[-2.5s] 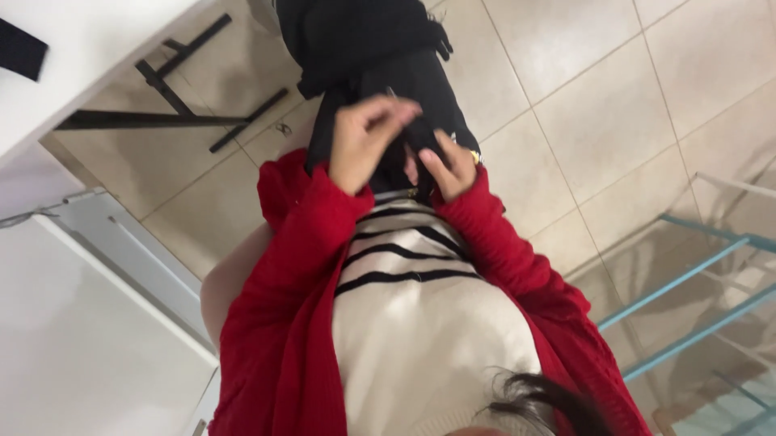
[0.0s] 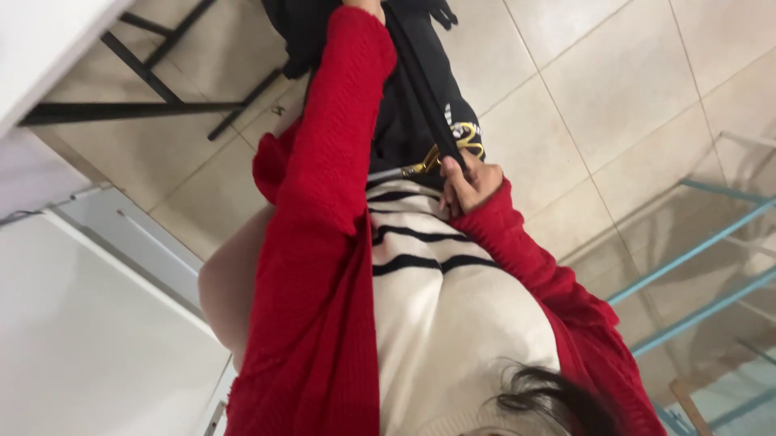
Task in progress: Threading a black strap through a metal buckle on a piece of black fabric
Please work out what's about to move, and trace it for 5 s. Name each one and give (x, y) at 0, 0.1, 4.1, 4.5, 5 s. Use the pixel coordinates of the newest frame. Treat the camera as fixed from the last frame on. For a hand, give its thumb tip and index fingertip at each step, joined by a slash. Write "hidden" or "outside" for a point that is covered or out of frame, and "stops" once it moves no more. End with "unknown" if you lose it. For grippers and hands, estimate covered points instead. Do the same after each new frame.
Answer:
black fabric strap: (422, 87) (410, 79) (421, 117) (398, 84) (423, 101)
right hand: (443, 160)/(441, 181) (434, 155)/(438, 166) (498, 219)/(492, 234) (419, 147)/(434, 121) (478, 174)/(480, 170)

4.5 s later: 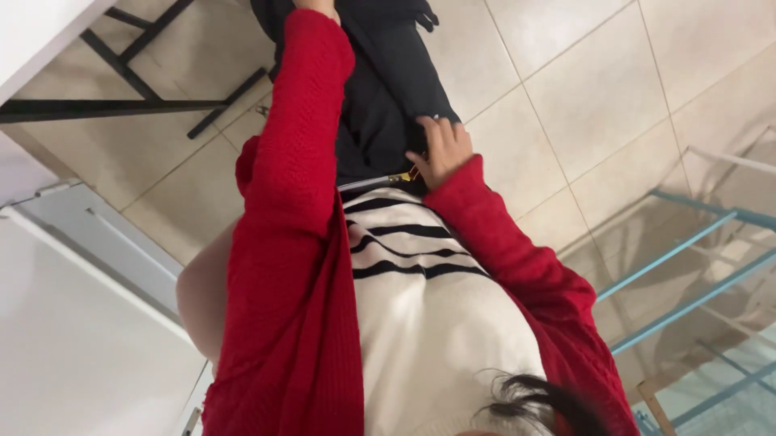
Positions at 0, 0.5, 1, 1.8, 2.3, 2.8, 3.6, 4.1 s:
black fabric strap: (388, 87) (411, 104) (384, 104) (335, 103) (407, 46) (438, 99) (363, 133) (400, 147)
metal safety pin: hidden hidden hidden hidden outside outside (523, 13) (421, 87)
right hand: (408, 150)/(422, 124) (464, 177)/(466, 173) (504, 205)/(502, 210) outside outside outside (509, 54)/(472, 89) (446, 116)/(424, 94)

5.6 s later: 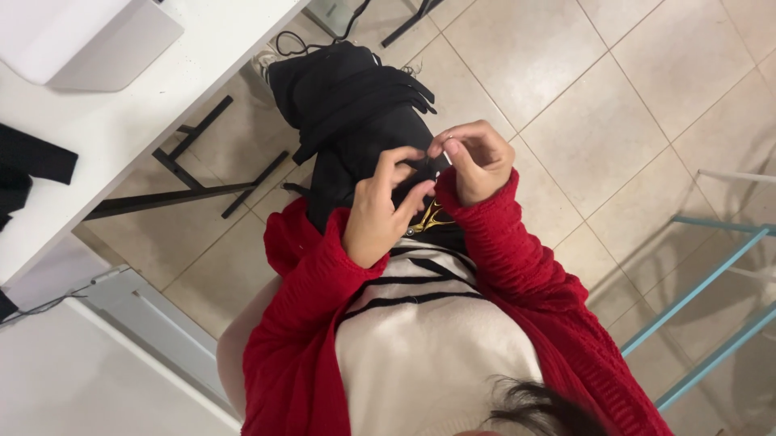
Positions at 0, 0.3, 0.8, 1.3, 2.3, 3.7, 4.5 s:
black fabric strap: (418, 173) (360, 186) (267, 176) (301, 172) (329, 183) (324, 200) (319, 201)
metal safety pin: (444, 155) (406, 132) (383, 102) hidden hidden hidden hidden
left hand: (429, 181)/(424, 160) (385, 161)/(386, 161) (271, 144)/(277, 140) (290, 154)/(304, 157) (321, 169)/(320, 172) (305, 179)/(322, 194) (299, 192)/(322, 193)
right hand: (447, 140)/(447, 135) (410, 135)/(410, 127) (376, 78)/(370, 77) outside (330, 182)/(336, 172) (396, 233)/(402, 231) (582, 434)/outside

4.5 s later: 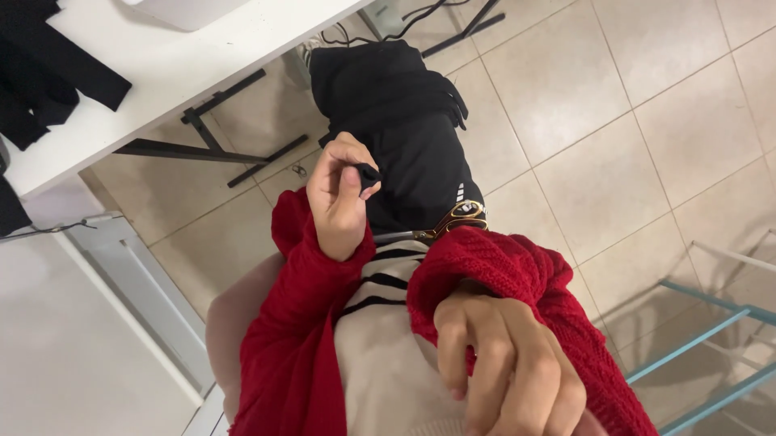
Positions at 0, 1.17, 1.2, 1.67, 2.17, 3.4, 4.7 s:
black fabric strap: (367, 178) (388, 183) (390, 183) (393, 184) (409, 168) (491, 163) (508, 143)
left hand: (353, 165)/(370, 172) (377, 164)/(375, 187) (380, 166)/(377, 189) (403, 177)/(395, 178) (400, 170)/(402, 172) (299, 219)/(288, 240) (348, 177)/(333, 191)
right hand: outside (386, 192)/(394, 182) (390, 192)/(398, 185) (445, 164)/(453, 110) (410, 171)/(416, 159) (679, 107)/(675, 127) (644, 120)/(646, 135)

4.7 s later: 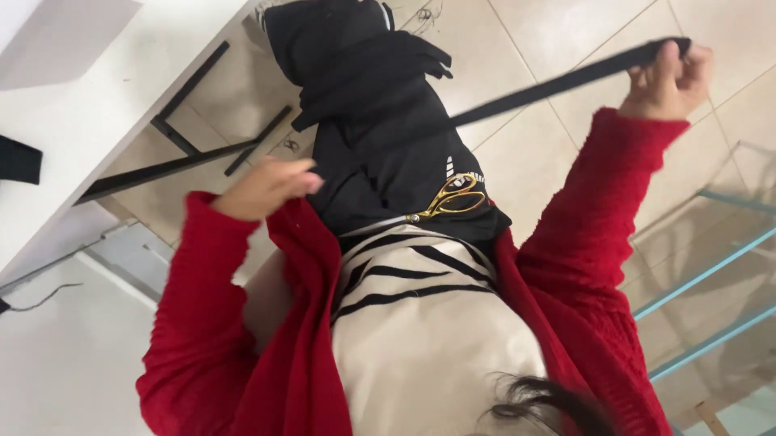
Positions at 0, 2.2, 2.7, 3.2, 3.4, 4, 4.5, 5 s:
black fabric strap: hidden hidden hidden outside (57, 406) (369, 246) (358, 237) (354, 237)
metal safety pin: hidden outside outside (336, 200) (397, 202) (409, 212) (398, 205) (398, 201)
right hand: (671, 44)/(673, 63) outside outside (359, 212)/(354, 202) (407, 210)/(419, 199) (423, 209)/(428, 201) (416, 204)/(422, 194) (416, 198)/(423, 191)

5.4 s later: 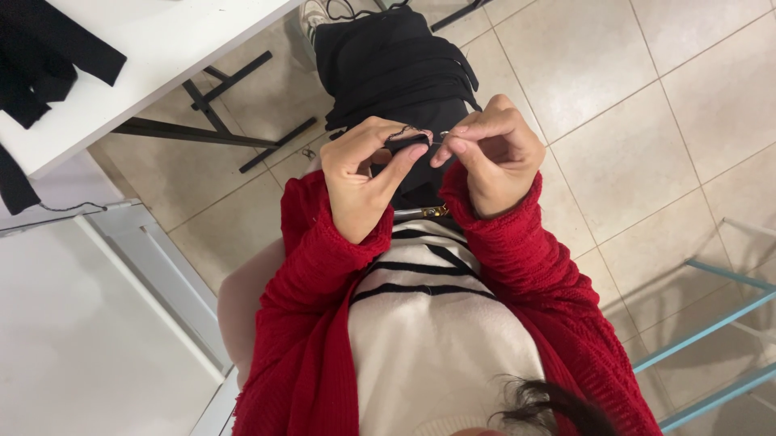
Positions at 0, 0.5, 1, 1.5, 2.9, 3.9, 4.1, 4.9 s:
black fabric strap: (404, 145) (410, 148) (420, 150) (436, 125) (438, 155) (422, 143) (405, 146) (433, 142)
metal safety pin: (439, 138) (439, 133) (450, 125) (491, 144) (467, 144) (436, 131) (441, 134) (465, 130)
left hand: (427, 143)/(424, 134) (430, 141)/(427, 138) (434, 140)/(436, 130) (422, 143)/(422, 148) (448, 152)/(448, 160) (424, 133)/(425, 132) (424, 134)/(426, 132) (442, 151)/(428, 147)
right hand: (457, 137)/(461, 133) (445, 137)/(451, 128) (454, 122)/(458, 118) (470, 140)/(469, 137) (458, 152)/(441, 145) (439, 139)/(439, 130) (458, 129)/(461, 125) (466, 129)/(479, 124)

